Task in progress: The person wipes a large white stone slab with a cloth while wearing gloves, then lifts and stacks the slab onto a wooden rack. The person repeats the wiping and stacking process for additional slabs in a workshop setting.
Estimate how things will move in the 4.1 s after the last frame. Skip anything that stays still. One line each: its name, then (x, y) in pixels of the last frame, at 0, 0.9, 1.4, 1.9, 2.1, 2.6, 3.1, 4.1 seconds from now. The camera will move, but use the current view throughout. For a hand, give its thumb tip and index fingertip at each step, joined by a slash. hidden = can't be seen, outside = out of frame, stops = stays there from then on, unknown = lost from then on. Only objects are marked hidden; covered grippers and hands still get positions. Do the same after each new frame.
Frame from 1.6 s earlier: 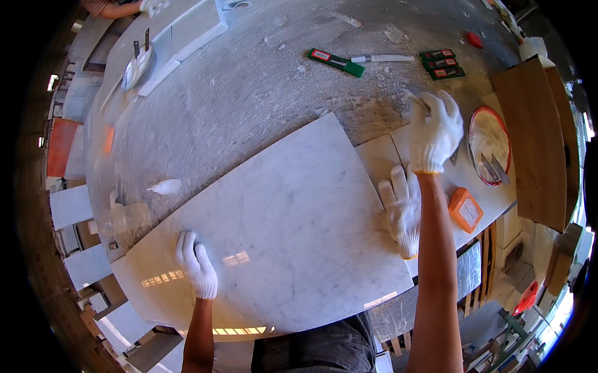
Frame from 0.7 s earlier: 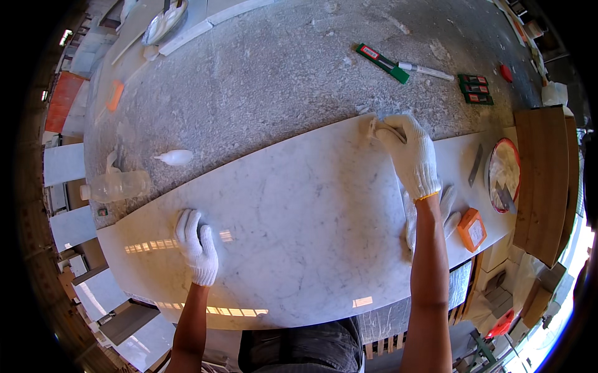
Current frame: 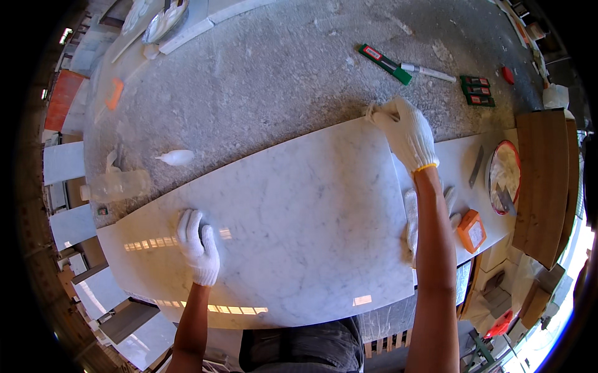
small white cloth scrap: (373, 112) (370, 115) (371, 110) (370, 117) (380, 121) (443, 140) stops
right hand: (375, 115)/(384, 120) (378, 117)/(385, 119) (374, 110)/(385, 116) (374, 113)/(385, 117) (390, 120)/(401, 120) (415, 195)/(441, 171) (332, 160)/(359, 124) (374, 188)/(396, 164)

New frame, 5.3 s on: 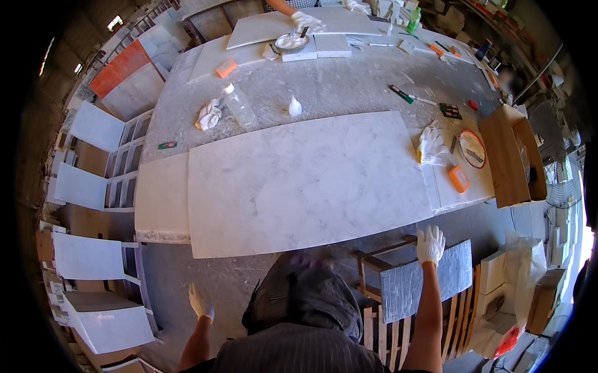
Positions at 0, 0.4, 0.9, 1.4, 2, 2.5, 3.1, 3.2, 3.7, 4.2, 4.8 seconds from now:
clear plastic bottle with white cap: (239, 106) (239, 106) (239, 106) (239, 106) (239, 106) (239, 106) (239, 106) (239, 106) (235, 102) (332, 176) (445, 240)
left hand: (202, 290)/(192, 282) (187, 257)/(181, 248) (206, 218)/(205, 207) (201, 219)/(203, 209) (200, 222)/(203, 214) (197, 223)/(202, 215) (206, 213)/(205, 202) (207, 209)/(205, 197) (247, 112)/(233, 97) (342, 197)/(331, 170) (298, 243)/(302, 219)
right hand: (422, 233)/(430, 226) (348, 245)/(355, 232) (280, 223)/(286, 206) (209, 256)/(210, 237) (208, 275)/(206, 261) (238, 264)/(242, 250) (393, 205)/(408, 193) (392, 202)/(407, 190) (381, 197)/(394, 185) (352, 214)/(343, 197) (456, 251)/(469, 253)

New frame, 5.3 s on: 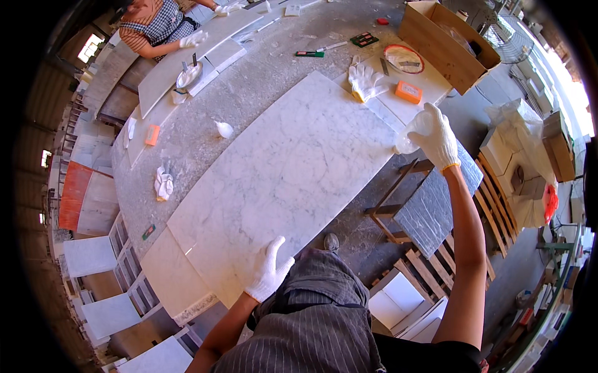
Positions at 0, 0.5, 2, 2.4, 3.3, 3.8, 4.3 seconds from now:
clear plastic bottle with white cap: (415, 131) (403, 134) (243, 294) (200, 330) (351, 195) (412, 125) (361, 158)
left hand: (290, 261)/(279, 240) (286, 273)/(274, 253) (244, 333)/(231, 322) (244, 331)/(230, 321) (257, 306)/(241, 292) (300, 268)/(284, 248) (336, 218)/(322, 199)
right hand: (413, 134)/(427, 106) (403, 137)/(415, 108) (253, 287)/(245, 265) (217, 312)/(202, 302) (352, 194)/(361, 161) (411, 125)/(423, 100) (390, 162)/(392, 156)

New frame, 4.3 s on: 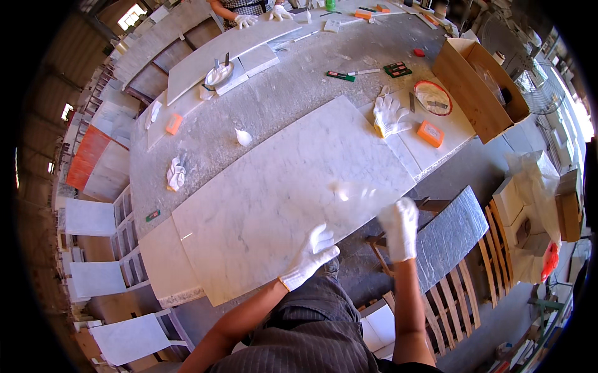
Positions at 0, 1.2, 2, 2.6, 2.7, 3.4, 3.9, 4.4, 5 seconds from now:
clear plastic bottle with white cap: (368, 197) (159, 279) (142, 256) stops
loose white knit glove with yellow cuff: (390, 116) (390, 116) (312, 238) (406, 198) (397, 203) (379, 208) (379, 208) (406, 193) (414, 191)
left hand: (332, 249)/(323, 227) (177, 267)/(161, 270) (173, 278)/(158, 273) (271, 193)/(267, 174) (270, 191)/(267, 173) (265, 197)/(260, 178) unknown
right hand: (396, 204)/(401, 198) (416, 156)/(421, 148) (305, 253)/(314, 248) (399, 206)/(407, 199) (389, 208)/(399, 201) (390, 215)/(395, 204) (389, 217)/(393, 204) (405, 202)/(414, 194) (409, 197)/(418, 191)

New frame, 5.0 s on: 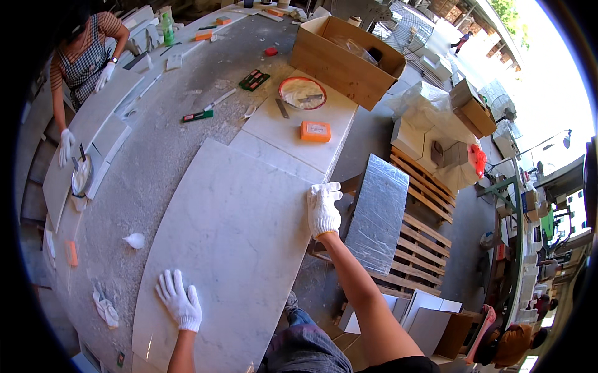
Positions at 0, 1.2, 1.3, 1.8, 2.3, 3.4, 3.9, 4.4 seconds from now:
loose white knit glove with yellow cuff: (324, 194) (268, 322) (275, 305) (327, 186) (318, 201) (271, 324) (321, 193) (318, 202)
left hand: (189, 288)/(174, 274) (207, 314)/(194, 300) (205, 318)/(193, 304) (206, 327)/(194, 314) (205, 323)/(194, 309) (209, 328)/(198, 315) stops
right hand: (322, 201)/(327, 191) (277, 331)/(278, 321) (281, 315)/(283, 304) (318, 188)/(328, 182) (310, 206)/(320, 195) (279, 332)/(279, 324) (321, 199)/(325, 188) (313, 211)/(316, 200)

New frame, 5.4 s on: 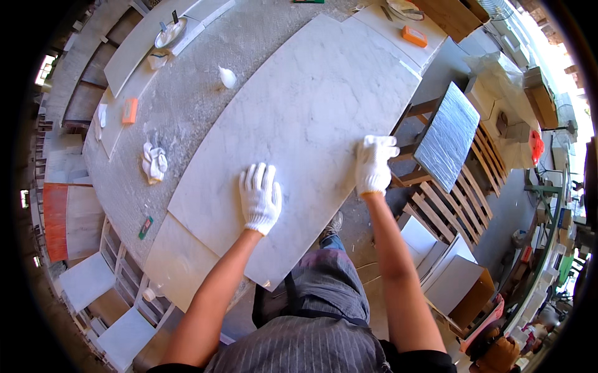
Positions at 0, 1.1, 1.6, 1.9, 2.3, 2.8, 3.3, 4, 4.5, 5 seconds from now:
small white cloth scrap: (360, 7) (360, 7) (360, 7) (360, 7) (360, 7) (360, 7) (355, 13) (375, 53) (397, 159) (352, 154)
loose white knit glove with yellow cuff: (377, 147) (405, 96) (306, 182) (200, 133) (177, 125) stops
left hand: (277, 185)/(272, 167) (271, 190)/(268, 171) (260, 182)/(251, 168) (265, 190)/(248, 178) (264, 187)/(254, 173) (275, 130)/(263, 118) (278, 121)/(266, 108) (274, 115)/(265, 103) (383, 205)/(383, 191) (280, 191)/(274, 177)
right hand: (377, 159)/(382, 145) (395, 103)/(397, 94) (305, 195)/(308, 190) (215, 160)/(214, 133) (323, 156)/(320, 143) (363, 81)/(363, 72) (356, 20)/(363, 10) (386, 59)/(380, 58) (407, 171)/(404, 159) (364, 168)/(356, 156)

